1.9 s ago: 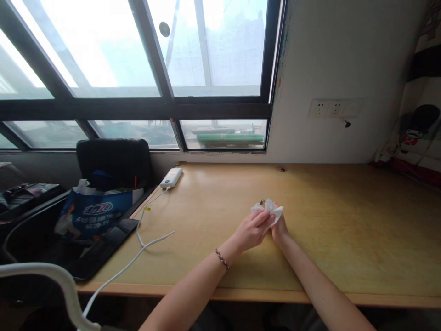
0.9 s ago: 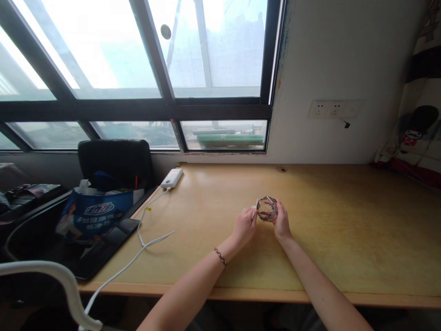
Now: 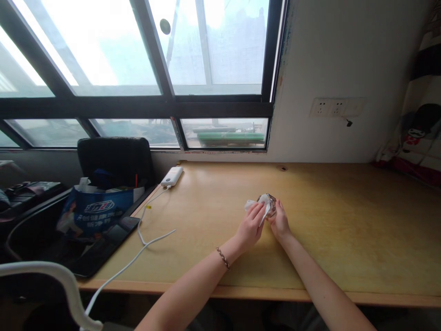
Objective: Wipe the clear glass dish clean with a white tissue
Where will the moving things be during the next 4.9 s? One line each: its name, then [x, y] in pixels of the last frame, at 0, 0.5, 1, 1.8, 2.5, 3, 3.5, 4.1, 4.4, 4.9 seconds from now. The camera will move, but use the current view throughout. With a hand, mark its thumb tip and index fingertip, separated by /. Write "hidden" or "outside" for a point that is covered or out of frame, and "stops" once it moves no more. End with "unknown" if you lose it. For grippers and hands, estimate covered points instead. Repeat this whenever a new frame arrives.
clear glass dish: [269, 205] [266, 209] [267, 210] [265, 207] [256, 205] [268, 197] [317, 186] [320, 186] stops
white tissue: [260, 205] [260, 211] [251, 220] [255, 223] [252, 220] [255, 220] [254, 207] stops
left hand: [264, 221]/[269, 208] [263, 220]/[268, 215] [253, 202]/[255, 211] [255, 202]/[263, 215] [253, 205]/[253, 211] [256, 205]/[259, 208] [253, 203]/[255, 203] [260, 211]/[261, 209] [260, 212]/[261, 209] [255, 206]/[258, 205]
right hand: [277, 201]/[271, 199] [276, 202]/[266, 203] [276, 204]/[266, 203] [274, 204]/[265, 200] [260, 215]/[256, 208] [268, 203]/[268, 204] [314, 189]/[314, 190] [321, 189]/[321, 189] [320, 189]/[319, 188] [300, 188]/[300, 186]

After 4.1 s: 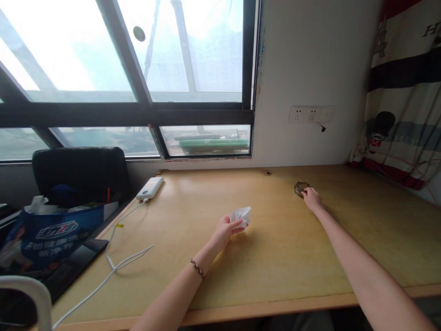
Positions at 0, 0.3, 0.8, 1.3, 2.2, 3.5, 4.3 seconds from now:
white tissue: [240, 217] [240, 215] [240, 215] [248, 224] [243, 223] [247, 221] [247, 219]
right hand: [303, 192]/[303, 192] [302, 192]/[301, 191] [282, 193]/[282, 190] [252, 216]/[251, 215] [254, 218]/[252, 214] [254, 217]/[257, 210] [249, 220]/[250, 212]

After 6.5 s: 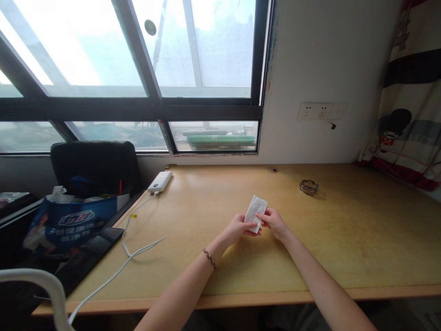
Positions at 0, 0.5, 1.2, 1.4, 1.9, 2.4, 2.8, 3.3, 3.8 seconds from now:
white tissue: [256, 213] [255, 208] [254, 209] [255, 210] [254, 214] [258, 212] [258, 214] [267, 212] [329, 223]
left hand: [258, 225]/[260, 222] [249, 212]/[251, 213] [246, 208]/[249, 210] [247, 210]/[251, 211] [247, 209]/[249, 212] [244, 206]/[249, 212] [248, 209]/[249, 214] [246, 209]/[248, 215] [250, 214]/[250, 218]
right hand: [257, 214]/[256, 216] [265, 207]/[266, 209] [267, 203]/[267, 203] [262, 210]/[263, 202] [261, 211]/[262, 206] [267, 204]/[267, 206] [267, 204]/[266, 206] [280, 203]/[278, 204] [320, 229]/[322, 219]

